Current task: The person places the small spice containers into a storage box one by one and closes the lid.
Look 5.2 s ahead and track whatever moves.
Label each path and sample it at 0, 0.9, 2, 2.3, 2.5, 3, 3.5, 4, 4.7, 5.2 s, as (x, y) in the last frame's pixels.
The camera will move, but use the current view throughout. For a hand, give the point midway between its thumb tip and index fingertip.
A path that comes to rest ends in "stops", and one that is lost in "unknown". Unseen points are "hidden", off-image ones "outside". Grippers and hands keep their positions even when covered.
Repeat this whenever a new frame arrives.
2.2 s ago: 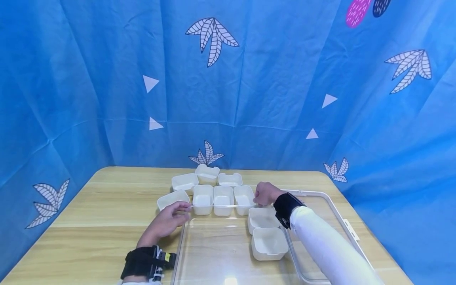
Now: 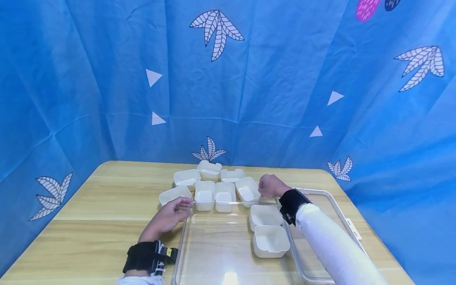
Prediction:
small white plastic container: (247, 191) (251, 189) (252, 188) (252, 188) (252, 188) (253, 187) (254, 184) (257, 183) (261, 184) (262, 187)
right hand: (257, 191) (260, 189) (261, 188) (261, 188) (261, 188) (262, 186) (264, 183) (268, 183) (272, 184) (272, 187)

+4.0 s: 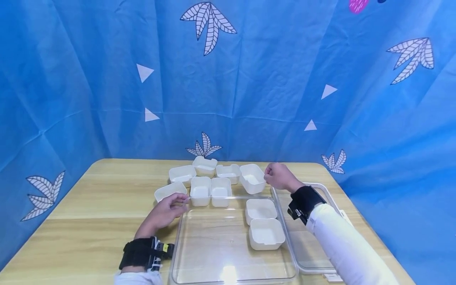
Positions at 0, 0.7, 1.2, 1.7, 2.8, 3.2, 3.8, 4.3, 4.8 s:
small white plastic container: (252, 178) (256, 179) (256, 182) (257, 186) (261, 191) (261, 194) (260, 197) (265, 198) (267, 207)
right hand: (262, 178) (267, 179) (267, 182) (268, 185) (273, 190) (274, 194) (274, 197) (277, 197) (277, 203)

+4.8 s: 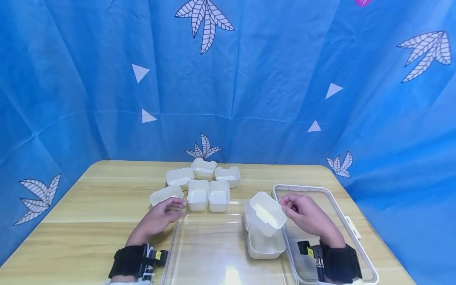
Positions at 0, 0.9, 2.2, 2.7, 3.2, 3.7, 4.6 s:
small white plastic container: (266, 213) (265, 229) (272, 245) (273, 252) (274, 254) (273, 250) (276, 253)
right hand: (277, 210) (274, 219) (276, 227) (274, 232) stops

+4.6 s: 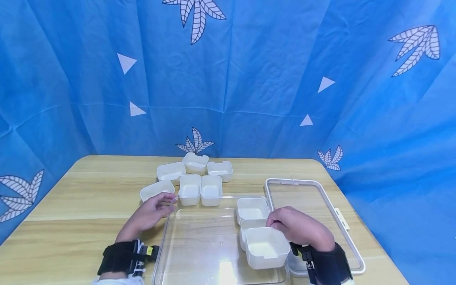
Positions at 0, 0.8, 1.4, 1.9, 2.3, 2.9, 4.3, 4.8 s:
small white plastic container: (267, 247) (268, 253) (268, 257) (267, 260) (266, 262) stops
right hand: (265, 228) (265, 234) (267, 237) (268, 240) (268, 241) (266, 242) (268, 242) (265, 218)

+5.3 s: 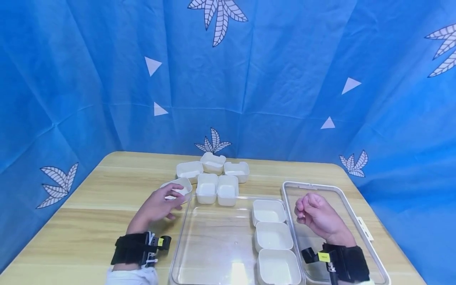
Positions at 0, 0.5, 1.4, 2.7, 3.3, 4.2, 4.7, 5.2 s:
small white plastic container: (177, 188) (175, 193) (175, 193) (176, 187) (177, 183) (188, 181) (196, 183) (199, 187)
left hand: (178, 194) (157, 201) (162, 205) (161, 195) (163, 190) (174, 188) (181, 190) (184, 193)
right hand: (301, 208) (323, 200) (287, 204) (281, 211) stops

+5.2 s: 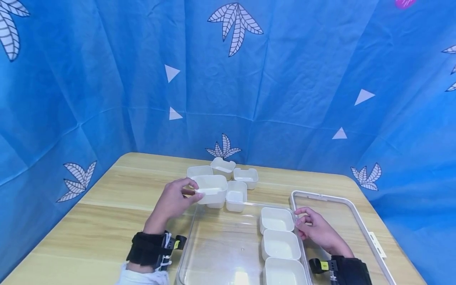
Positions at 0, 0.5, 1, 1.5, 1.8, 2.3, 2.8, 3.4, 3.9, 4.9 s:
small white plastic container: (210, 189) (215, 191) (224, 195) (230, 200) (233, 204) (236, 209) (239, 213) (242, 216) (244, 219) (248, 219)
left hand: (195, 194) (199, 196) (207, 199) (213, 206) (217, 211) (219, 216) (222, 220) (225, 224) (227, 228) (230, 229)

